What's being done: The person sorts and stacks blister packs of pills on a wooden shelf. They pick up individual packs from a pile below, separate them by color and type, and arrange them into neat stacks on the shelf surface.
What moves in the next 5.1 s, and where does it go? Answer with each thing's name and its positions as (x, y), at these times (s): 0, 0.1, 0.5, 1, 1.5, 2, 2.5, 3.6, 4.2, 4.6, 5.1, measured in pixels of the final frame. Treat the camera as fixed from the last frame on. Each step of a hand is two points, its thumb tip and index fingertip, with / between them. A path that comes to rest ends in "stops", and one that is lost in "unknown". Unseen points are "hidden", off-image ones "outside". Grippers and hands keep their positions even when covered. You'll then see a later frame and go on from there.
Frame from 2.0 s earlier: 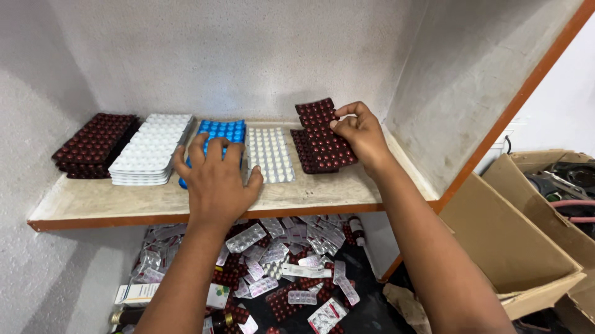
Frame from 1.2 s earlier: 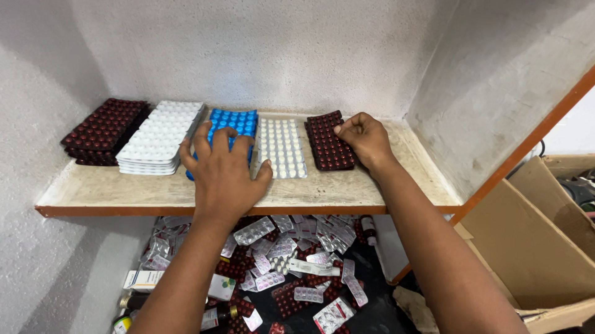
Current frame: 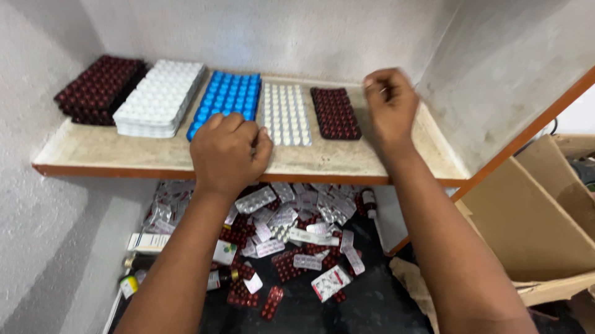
dark red pill blister pack: hidden hidden hidden hidden hidden hidden (311, 204) (358, 83) (344, 111) (337, 110) (335, 112)
left hand: (263, 130)/(252, 141) (266, 138)/(253, 151) (278, 145)/(261, 157) (274, 144)/(259, 158) (276, 142)/(259, 156) (277, 141)/(261, 156) (273, 140)/(258, 154) (268, 139)/(254, 154) stops
right hand: (369, 82)/(367, 84) (377, 95)/(380, 97) (277, 206)/(279, 201) (253, 210)/(259, 182) (321, 210)/(325, 201) (312, 200)/(311, 183) (336, 199)/(332, 194) (375, 95)/(377, 100) (362, 112)/(368, 110) (355, 111)/(364, 111) (353, 115)/(362, 116)

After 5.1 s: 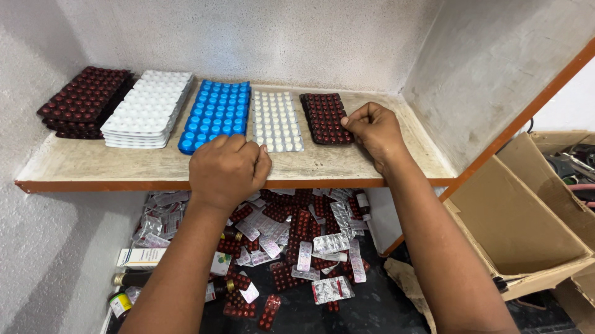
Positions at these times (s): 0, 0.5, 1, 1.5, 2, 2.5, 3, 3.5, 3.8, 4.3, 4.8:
dark red pill blister pack: hidden hidden hidden hidden hidden hidden hidden (323, 222) (371, 113) (342, 111) (328, 117)
left hand: (263, 146)/(250, 161) (263, 148)/(250, 162) (263, 148)/(250, 163) (258, 157)/(245, 164) (269, 179)/(254, 165) (271, 180)/(257, 168) (268, 181)/(254, 166) (263, 180)/(248, 166) stops
right hand: (343, 120)/(351, 121) (332, 152)/(343, 115) (335, 149)/(340, 119) (358, 171)/(369, 168) (311, 202)/(314, 188) (304, 203)/(312, 184) (330, 198)/(334, 191) (370, 223)/(373, 210) (396, 148)/(409, 138) (363, 118)/(371, 114) (344, 136)/(354, 125)

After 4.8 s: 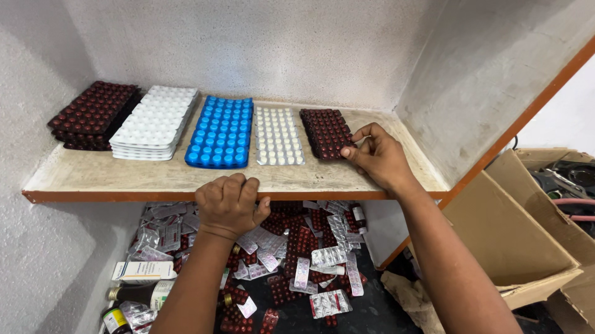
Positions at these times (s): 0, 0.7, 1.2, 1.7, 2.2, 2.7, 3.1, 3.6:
left hand: (266, 194)/(251, 181) (266, 194)/(251, 182) (266, 194)/(251, 183) (263, 206)/(251, 186) (283, 310)/(285, 291) (280, 294)/(278, 275) stops
right hand: (343, 151)/(353, 141) (340, 159)/(338, 140) (338, 158)/(336, 137) (350, 142)/(357, 133) (356, 146)/(359, 148) (294, 242)/(294, 238) (287, 200)/(291, 186) (296, 201)/(302, 189)

